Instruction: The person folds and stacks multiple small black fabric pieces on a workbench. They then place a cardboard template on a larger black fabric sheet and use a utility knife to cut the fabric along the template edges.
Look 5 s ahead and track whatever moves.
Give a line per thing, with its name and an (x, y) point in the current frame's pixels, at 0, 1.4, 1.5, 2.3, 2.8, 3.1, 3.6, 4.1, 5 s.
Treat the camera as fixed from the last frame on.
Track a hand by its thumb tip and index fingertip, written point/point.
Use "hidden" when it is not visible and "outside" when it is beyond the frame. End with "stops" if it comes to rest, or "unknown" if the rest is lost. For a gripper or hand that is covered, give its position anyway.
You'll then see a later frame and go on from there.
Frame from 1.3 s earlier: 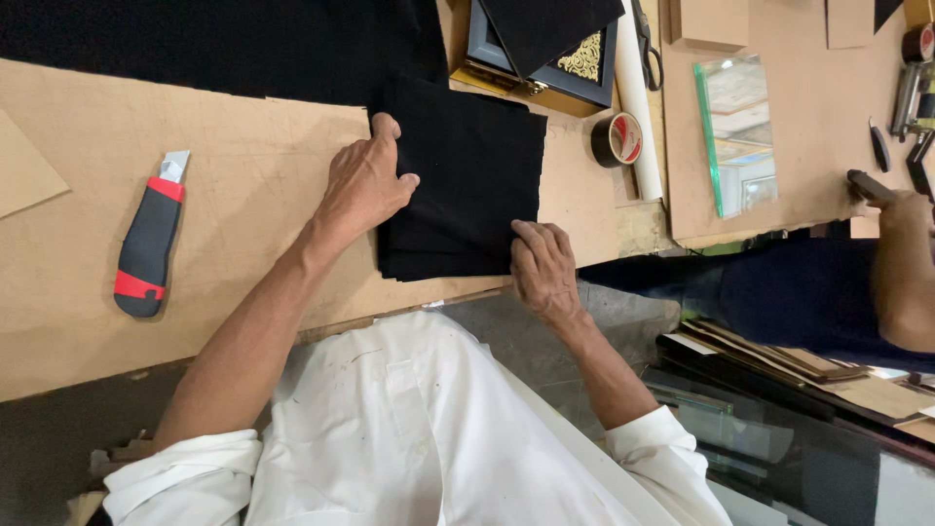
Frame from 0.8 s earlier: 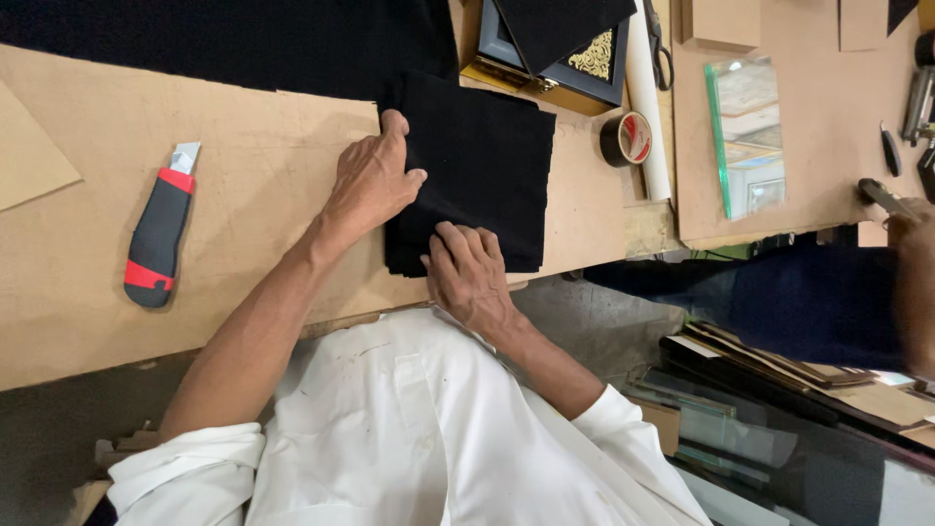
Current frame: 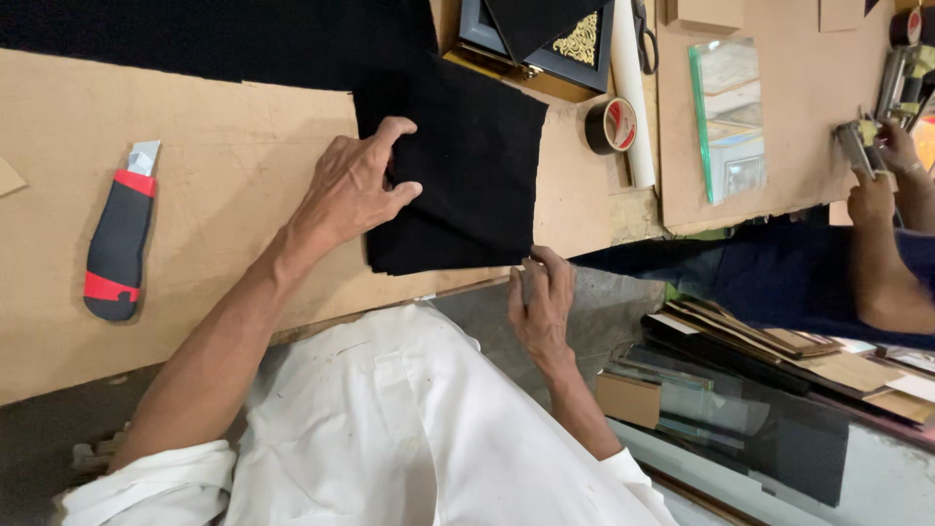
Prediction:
left hand: (413, 192)/(409, 132) (414, 210)/(408, 176) (415, 215)/(406, 180) (395, 221)/(408, 118) (382, 212)/(374, 134) (411, 173)/(395, 107) (398, 222)/(386, 124) (398, 223)/(394, 119) (396, 225)/(393, 120)
right hand: (514, 270)/(524, 255) (458, 84)/(462, 41) (447, 82)/(449, 37) (413, 109)/(423, 55) outside outside outside outside outside

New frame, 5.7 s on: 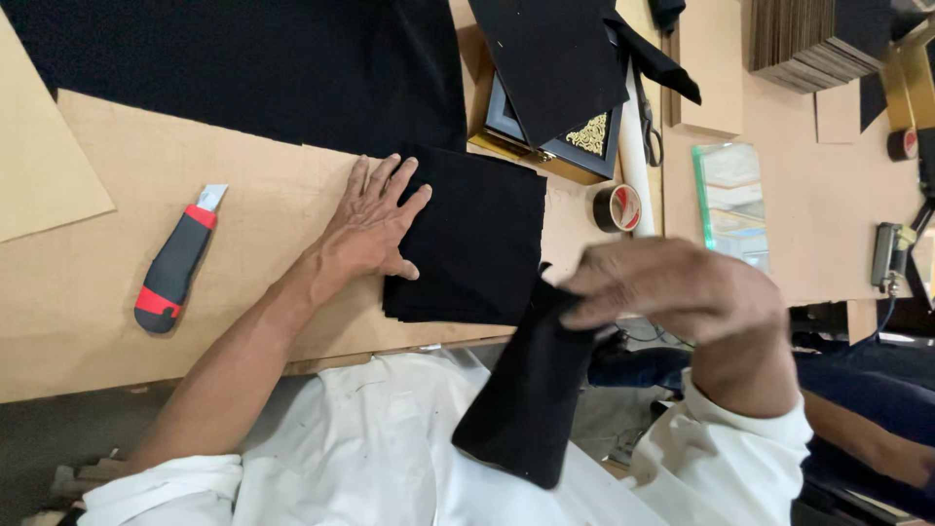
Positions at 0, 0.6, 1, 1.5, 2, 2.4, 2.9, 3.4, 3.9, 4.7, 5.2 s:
small black fabric piece: (532, 383) (488, 246) (475, 270) (480, 238) (480, 235) (480, 244) (468, 241) (470, 239) (472, 242) (470, 244) (476, 255)
left hand: (413, 278)/(426, 188) (411, 276)/(422, 193) (422, 259)/(453, 214) (433, 175)/(428, 195) (450, 188)/(433, 162) (487, 202)/(438, 179) (449, 180)/(443, 174) (449, 163)/(440, 168) (441, 162)/(432, 161) (441, 175)/(429, 180) (438, 201)/(445, 182)
right hand: (630, 306)/(570, 311) (510, 240)/(482, 233) (479, 238)/(453, 230) (531, 214)/(529, 179) (503, 178)/(508, 174) (481, 192)/(490, 176) (479, 233)/(498, 196) (452, 303)/(451, 285) (444, 327)/(464, 305) (527, 258)/(554, 236) (639, 166)/(651, 153)

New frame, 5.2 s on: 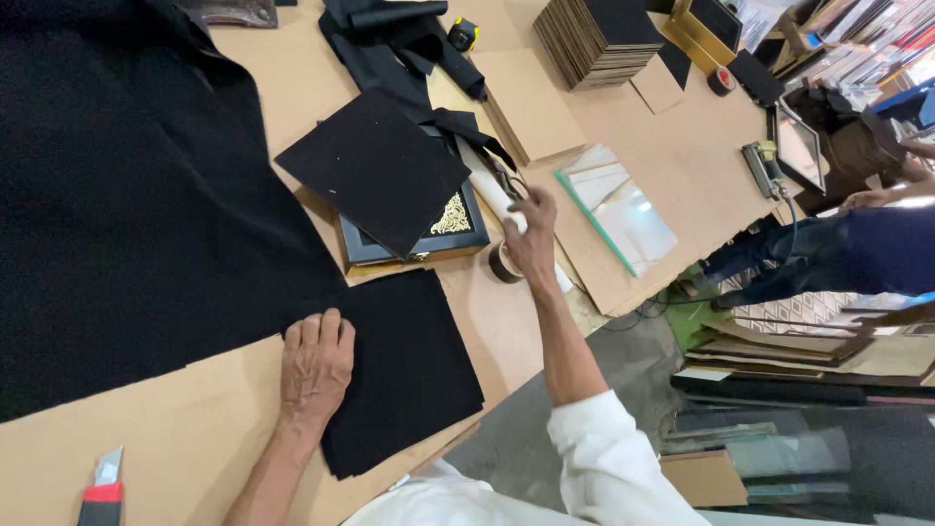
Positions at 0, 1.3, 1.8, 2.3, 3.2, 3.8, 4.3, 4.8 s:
small black fabric piece: (470, 134) (430, 373) (413, 383) (404, 348) (518, 434) (401, 377) (397, 363) (405, 358)
left hand: (343, 342)/(342, 323) (377, 337)/(381, 307) (395, 406)/(404, 325) (364, 332)/(342, 343) (367, 335)/(360, 296) (389, 368)/(379, 322) (353, 320)/(341, 338) (385, 340)/(363, 297)
right hand: (508, 219)/(511, 205) (421, 377)/(396, 377) (409, 396)/(377, 387) (437, 338)/(429, 293) (516, 422)/(505, 435) (409, 342)/(403, 343) (462, 328)/(449, 298) (445, 318)/(419, 284)

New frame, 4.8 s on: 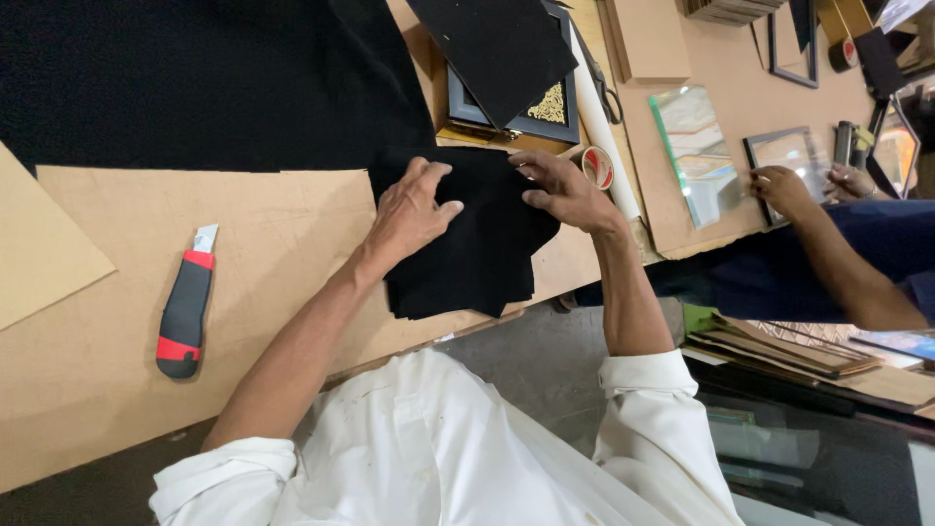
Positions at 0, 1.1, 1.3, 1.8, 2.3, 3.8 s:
small black fabric piece: (475, 229) (455, 229) (460, 229) (456, 236) stops
left hand: (459, 207)/(448, 159) (424, 180)/(396, 169) (431, 187)/(401, 144) (416, 189)/(404, 140) (394, 174)/(389, 170) (407, 186)/(408, 165)
right hand: (523, 201)/(506, 161) (505, 234)/(513, 195) (513, 245)/(535, 208) (506, 277)/(534, 247) (571, 169)/(594, 146) outside

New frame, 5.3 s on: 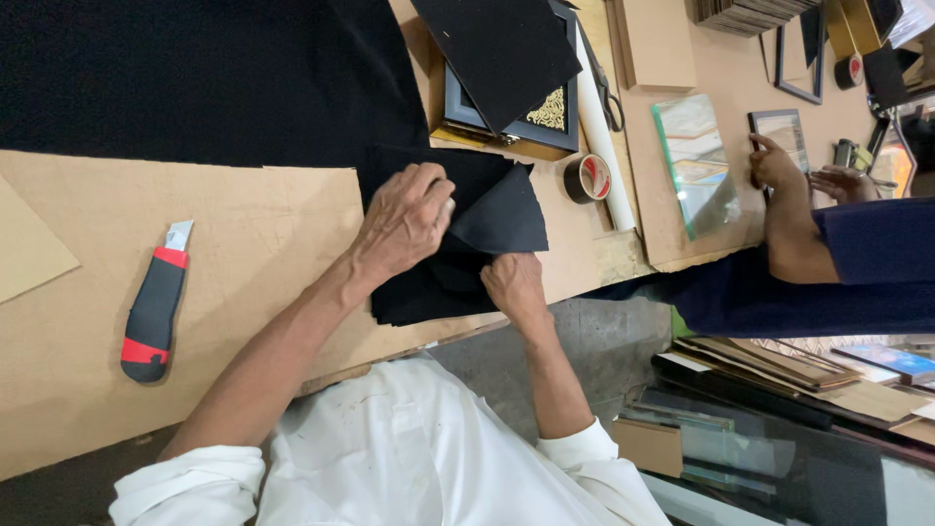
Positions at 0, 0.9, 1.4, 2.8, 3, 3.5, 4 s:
small black fabric piece: (482, 234) (453, 256) (447, 240) (449, 237) (449, 237) hidden hidden
small black fabric piece: hidden hidden hidden outside outside (470, 228) (465, 233)
left hand: (451, 212)/(445, 194) (404, 245)/(385, 250) (401, 253)/(421, 204) (396, 227)/(395, 189) (400, 225)/(396, 188) (400, 228)/(393, 186) (403, 214)/(391, 186)
right hand: (489, 269)/(500, 275) (506, 273)/(501, 228) (502, 265)/(493, 210) outside outside (445, 241)/(433, 176) (418, 248)/(420, 196)

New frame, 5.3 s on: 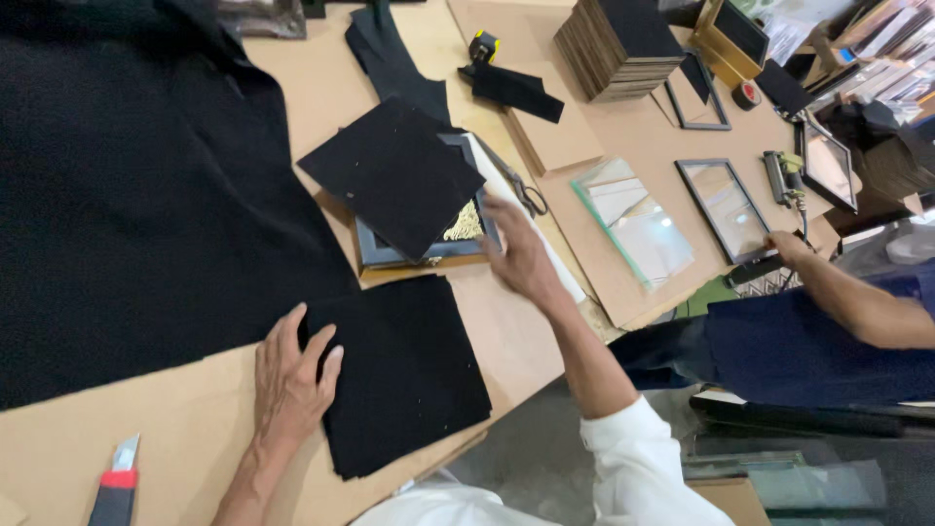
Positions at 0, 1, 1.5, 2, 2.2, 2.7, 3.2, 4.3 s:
small black fabric piece: (513, 91) (587, 103) (412, 334) (419, 361) stops
small black fabric piece: (392, 61) (392, 61) (392, 61) (392, 61) (392, 61) (391, 68) (394, 70) (494, 167)
left hand: (336, 353)/(328, 327) (340, 354)/(332, 328) (332, 357)/(329, 332) (335, 343)/(313, 307) (330, 346)/(331, 304) (365, 382)/(353, 350) (369, 383)/(357, 353) (359, 369)/(346, 329)
right hand: (484, 241)/(486, 214) (617, 93)/(612, 59) (369, 394)/(331, 353) (337, 423)/(329, 355) (381, 337)/(372, 294) (400, 76)/(392, 40) (387, 67)/(380, 25) (470, 207)/(452, 189)

